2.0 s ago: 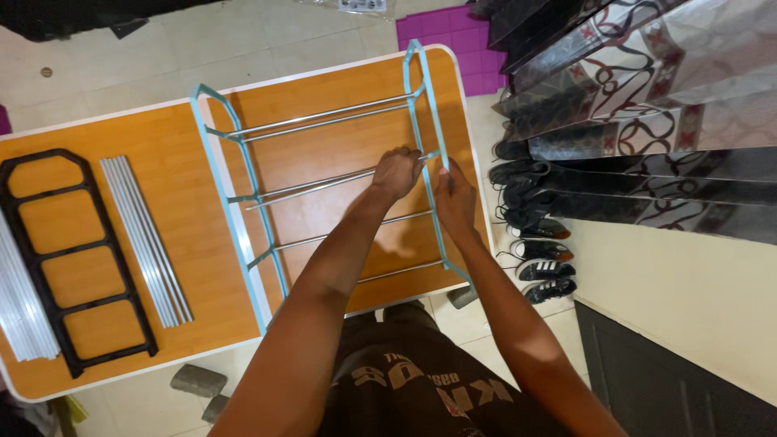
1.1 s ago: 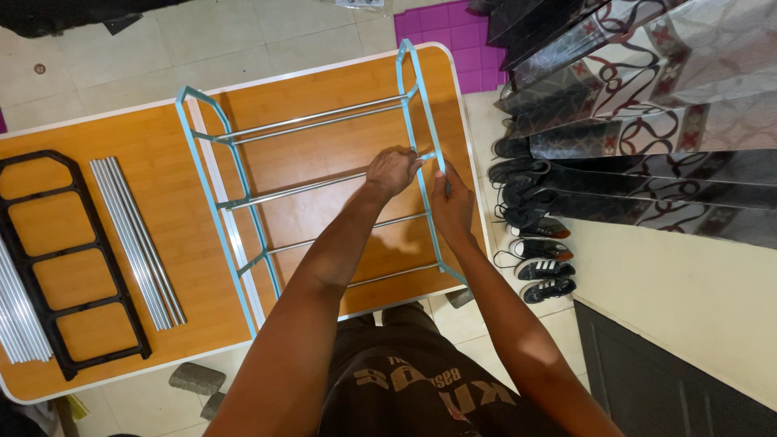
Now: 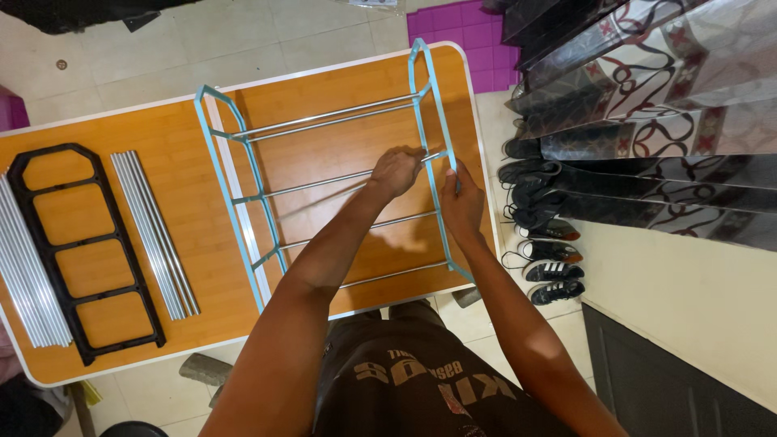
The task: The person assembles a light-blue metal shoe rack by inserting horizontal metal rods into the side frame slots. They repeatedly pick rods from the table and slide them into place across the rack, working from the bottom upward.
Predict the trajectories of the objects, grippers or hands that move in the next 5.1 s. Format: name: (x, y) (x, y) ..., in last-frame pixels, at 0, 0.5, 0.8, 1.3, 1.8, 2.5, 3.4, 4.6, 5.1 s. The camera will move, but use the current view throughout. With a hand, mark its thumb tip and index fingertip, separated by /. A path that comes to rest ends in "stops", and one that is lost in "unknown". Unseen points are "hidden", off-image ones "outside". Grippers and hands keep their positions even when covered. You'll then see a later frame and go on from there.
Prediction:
silver metal rod: (348, 178) (342, 177) (340, 179) (346, 176) (343, 178) (302, 187) (169, 224) (169, 244) (159, 239)
left hand: (422, 162)/(420, 154) (409, 159)/(409, 160) (403, 165)/(404, 167) (351, 179)/(353, 175) (338, 188)/(341, 175) (262, 210)/(262, 200) (156, 310)/(152, 300) (173, 296)/(174, 294) (168, 300)/(167, 298)
right hand: (449, 170)/(449, 154) (435, 182)/(434, 163) (420, 163)/(420, 158) (419, 164)/(421, 164) (414, 171)/(404, 163) (372, 175)/(369, 169) (150, 196)/(133, 197) (135, 213)/(134, 212) (108, 210)/(108, 208)

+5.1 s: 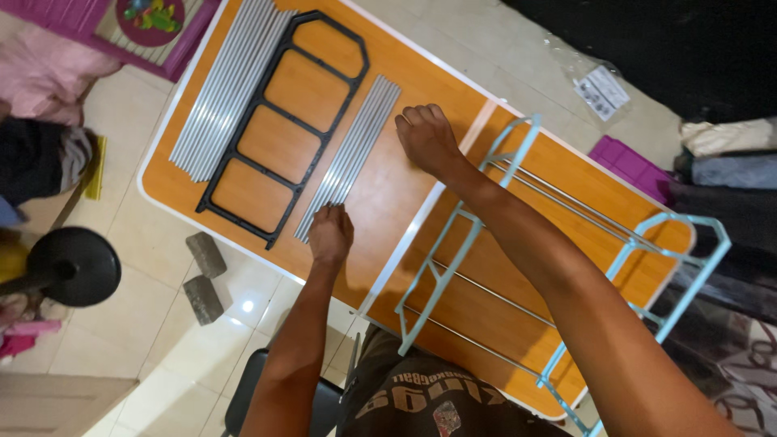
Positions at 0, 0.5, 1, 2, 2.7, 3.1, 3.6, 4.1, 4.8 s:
silver metal rod: (578, 202) (578, 202) (578, 202) (553, 192) (551, 189) (554, 187) (554, 187) (553, 183) (538, 182)
left hand: (345, 213)/(343, 210) (426, 203)/(424, 191) (480, 184)/(470, 174) (470, 185)/(461, 182) (470, 185)/(462, 181) (473, 185)/(461, 175) (545, 206)/(549, 186) (621, 237)/(623, 227) (643, 240)/(627, 233)
right hand: (402, 128)/(403, 126) (511, 176)/(518, 166) (529, 185)/(535, 176) (484, 144)/(491, 158) (485, 148)/(493, 149) (521, 165)/(541, 150) (626, 248)/(652, 238) (657, 282)/(675, 277) (674, 276)/(648, 279)

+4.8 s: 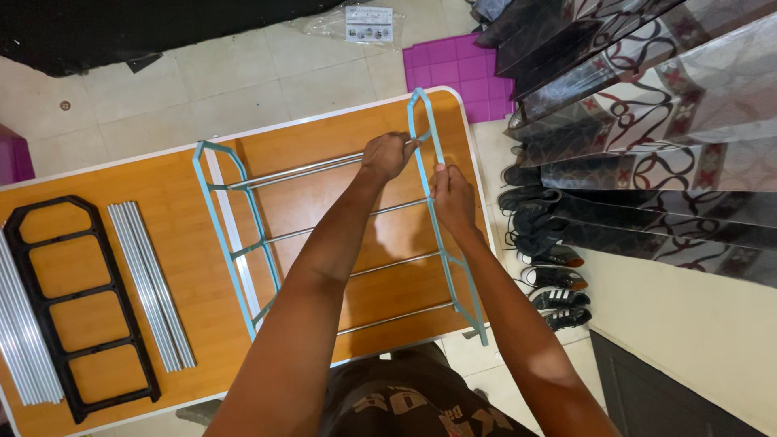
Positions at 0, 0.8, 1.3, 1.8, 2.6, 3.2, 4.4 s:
silver metal rod: (323, 163) (326, 167) (323, 167) (327, 165) (333, 164) (336, 164) (206, 241)
left hand: (418, 143)/(410, 145) (421, 146)/(403, 147) (402, 150)/(400, 143) (395, 150)/(401, 148) (327, 171)/(333, 160) (301, 182)/(303, 176) (167, 293)/(166, 284)
right hand: (441, 165)/(434, 181) (439, 166)/(439, 182) (443, 167)/(449, 156) (419, 162)/(420, 146) (414, 153)/(413, 147) (382, 164)/(372, 155) (254, 189)/(235, 186)

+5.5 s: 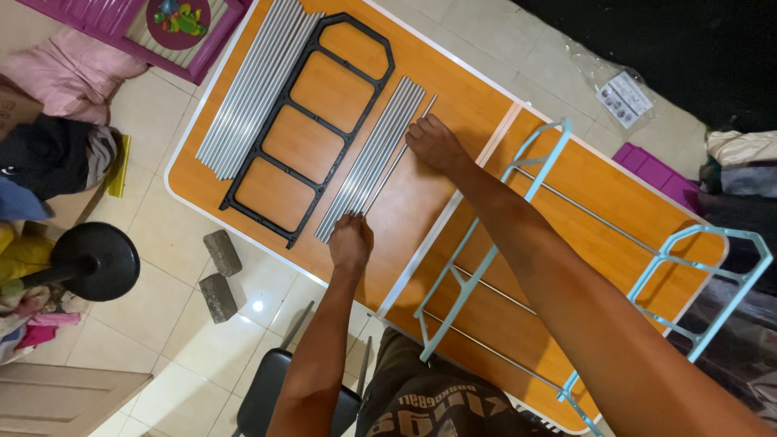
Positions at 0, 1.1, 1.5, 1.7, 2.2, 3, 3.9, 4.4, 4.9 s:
silver metal rod: (392, 168) (407, 135) stops
silver metal rod: (493, 352) (493, 352) (493, 352) (493, 352) (493, 352) (509, 298) stops
left hand: (362, 221)/(362, 220) (361, 225)/(357, 223) (427, 230)/(423, 218) (478, 246)/(476, 229) (528, 276)/(525, 257) (464, 249)/(456, 251) (471, 253)/(466, 252) stops
right hand: (415, 141)/(415, 139) (432, 133)/(431, 122) (533, 191)/(545, 175) (567, 234)/(586, 219) (573, 291)/(590, 280) (461, 266)/(462, 264) (447, 264)/(449, 268) (444, 267)/(452, 270) (451, 274)/(458, 254)

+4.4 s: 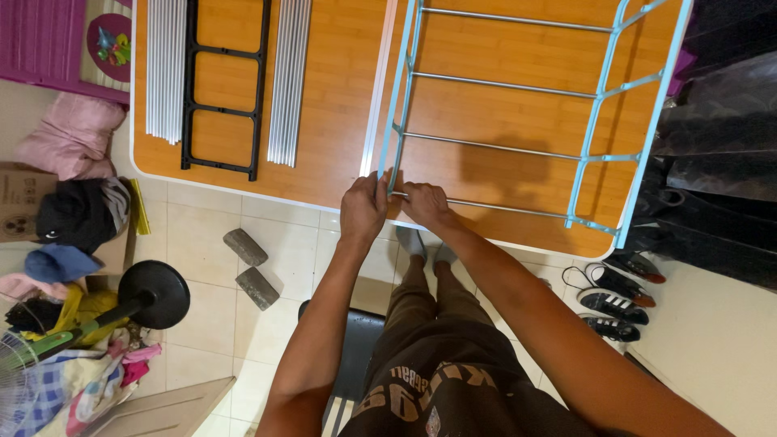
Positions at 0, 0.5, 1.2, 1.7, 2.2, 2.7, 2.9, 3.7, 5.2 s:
silver metal rod: (480, 205) (475, 200) (492, 212) (511, 219) (494, 214) (494, 215) (492, 210) stops
left hand: (383, 178)/(383, 178) (385, 180)/(382, 172) (452, 199)/(452, 183) (559, 232)/(562, 220) (575, 233)/(573, 223) (587, 234)/(580, 225) (590, 232)/(576, 226) (591, 234)/(570, 224) (557, 225)/(563, 221)
right hand: (394, 199)/(407, 198) (402, 203)/(400, 179) (529, 217)/(549, 202) (641, 227)/(679, 213) (657, 211)/(639, 201) (668, 211)/(647, 202) (671, 211)/(650, 199) (671, 209)/(652, 198) (584, 238)/(580, 227)

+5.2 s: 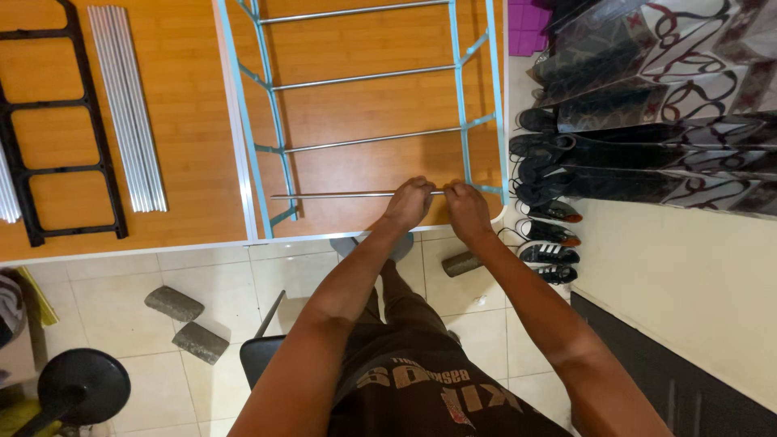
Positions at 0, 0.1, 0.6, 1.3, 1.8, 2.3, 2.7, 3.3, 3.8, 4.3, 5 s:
silver metal rod: (368, 194) (370, 194) (343, 205) (361, 198) (372, 197) (360, 186) (302, 171) (119, 149) (124, 155) (118, 161) (110, 171)
left hand: (428, 195)/(433, 190) (415, 195)/(420, 190) (356, 207)/(360, 199) (326, 207)/(329, 200) (340, 207)/(344, 199) (327, 205)/(330, 195) (264, 215)/(263, 200) (143, 233)/(138, 224) (146, 220)/(150, 221) (144, 222)/(149, 223) (157, 223)/(147, 218)
right hand: (452, 200)/(446, 191) (454, 200)/(448, 189) (417, 205)/(413, 195) (415, 198)/(411, 190) (424, 192)/(420, 180) (422, 164)/(419, 159) (354, 133)/(346, 126) (121, 100)/(104, 97) (123, 112)/(123, 111) (113, 115)/(114, 115) (72, 89)/(58, 77)

